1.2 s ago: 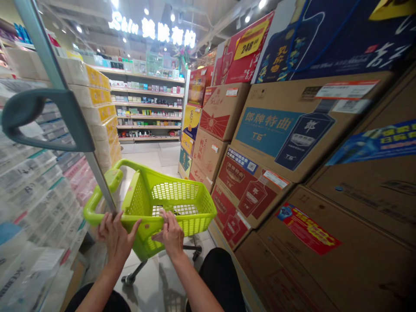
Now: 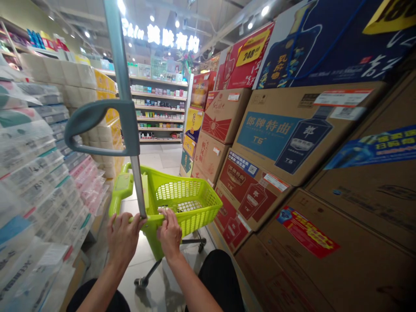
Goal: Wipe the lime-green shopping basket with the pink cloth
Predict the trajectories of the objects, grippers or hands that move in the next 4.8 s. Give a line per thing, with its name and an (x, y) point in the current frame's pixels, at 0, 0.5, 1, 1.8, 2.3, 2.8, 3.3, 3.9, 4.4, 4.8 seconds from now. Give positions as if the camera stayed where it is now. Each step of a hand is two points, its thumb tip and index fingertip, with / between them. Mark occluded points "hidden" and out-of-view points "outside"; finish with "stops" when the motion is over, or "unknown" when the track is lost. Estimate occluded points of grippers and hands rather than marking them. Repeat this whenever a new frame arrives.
lime-green wheeled shopping basket cart: (166, 206) (169, 203) (166, 205) (151, 199) (144, 196) (133, 201) (131, 203) (134, 202) (134, 200) (141, 199)
pink cloth: (162, 217) (163, 215) (164, 224) (162, 242) (156, 246) (166, 218) (179, 220) (175, 211) (178, 213) (180, 202)
left hand: (142, 221)/(140, 217) (150, 224)/(146, 221) (154, 233)/(146, 236) (157, 234)/(146, 233) (155, 225)/(143, 231) (166, 230)/(160, 232) (169, 235)/(161, 239) (178, 236)/(168, 240) (169, 233)/(164, 231) (140, 217)/(132, 206)
right hand: (170, 221)/(166, 209) (170, 225)/(165, 210) (173, 228)/(164, 217) (175, 225)/(168, 209) (167, 233)/(163, 218) (173, 231)/(165, 220) (186, 211)/(184, 203) (171, 210)/(174, 200) (176, 210)/(174, 206) (179, 203)/(179, 198)

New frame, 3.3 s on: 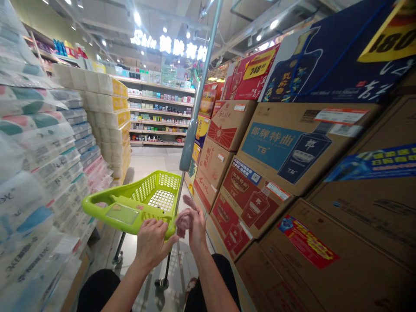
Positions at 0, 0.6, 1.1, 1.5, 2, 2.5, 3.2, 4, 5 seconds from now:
lime-green wheeled shopping basket cart: (142, 201) (145, 200) (144, 198) (150, 198) (154, 201) (149, 208) (142, 208) (142, 205) (145, 201)
pink cloth: (184, 220) (181, 211) (183, 213) (186, 203) (194, 198) (194, 204) (193, 214) (187, 223) (172, 211)
left hand: (175, 233)/(167, 236) (183, 234)/(173, 238) (175, 230)/(171, 228) (149, 214)/(142, 204) (165, 223)/(151, 209) (174, 244)/(158, 216) (172, 235)/(156, 214) (169, 230)/(154, 210) (137, 231)/(137, 231)
right hand: (191, 212)/(189, 204) (177, 210)/(180, 201) (181, 210)/(180, 207) (185, 204)/(184, 200) (194, 198)/(193, 193) unknown

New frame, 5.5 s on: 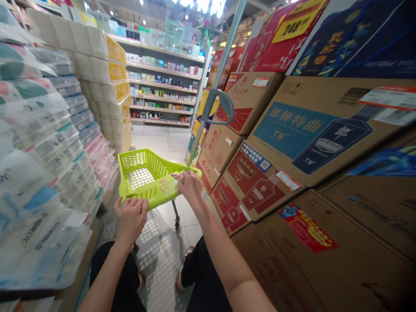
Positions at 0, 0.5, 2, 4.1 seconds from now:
lime-green wheeled shopping basket cart: (151, 179) (154, 172) (158, 168) (146, 181)
pink cloth: (179, 178) (178, 168) (173, 175) hidden
left hand: (148, 202)/(146, 208) (153, 187)/(151, 192) (141, 173)/(148, 171) (131, 210)/(129, 208)
right hand: (177, 178)/(177, 179) (176, 168)/(175, 168) (169, 183)/(170, 175) unknown

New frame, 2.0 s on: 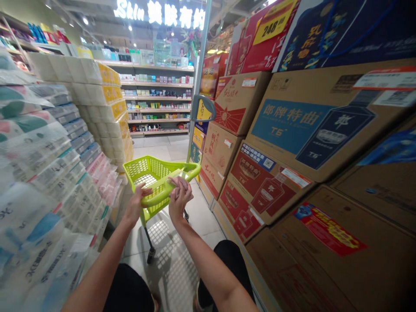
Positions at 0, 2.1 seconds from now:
lime-green wheeled shopping basket cart: (158, 182) (147, 196)
left hand: (141, 189)/(149, 186) (134, 229)/(133, 227)

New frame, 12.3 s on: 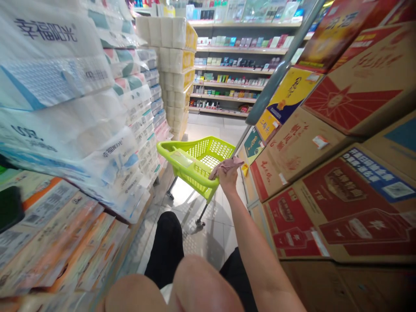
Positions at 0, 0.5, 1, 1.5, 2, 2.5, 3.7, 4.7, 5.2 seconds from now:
pink cloth: (226, 166) (226, 169) (232, 158) (241, 140) (253, 148) (266, 180) (275, 148) (309, 134) (315, 134)
right hand: (220, 169)/(235, 158) (220, 172)/(227, 162) unknown

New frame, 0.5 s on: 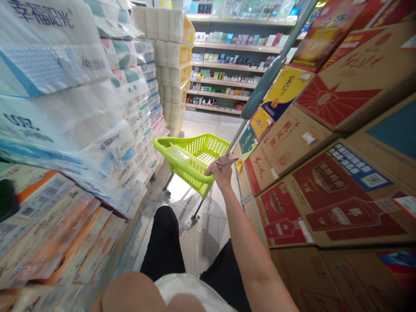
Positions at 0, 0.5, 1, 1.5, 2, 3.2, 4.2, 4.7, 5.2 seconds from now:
lime-green wheeled shopping basket cart: (194, 159) (194, 159) (191, 163) (197, 161) (201, 160) (202, 159) (200, 157) (200, 157) (204, 158)
pink cloth: (222, 163) (228, 151) (237, 133) (248, 141) (260, 171) (268, 140) (299, 126) (305, 125) (410, 37)

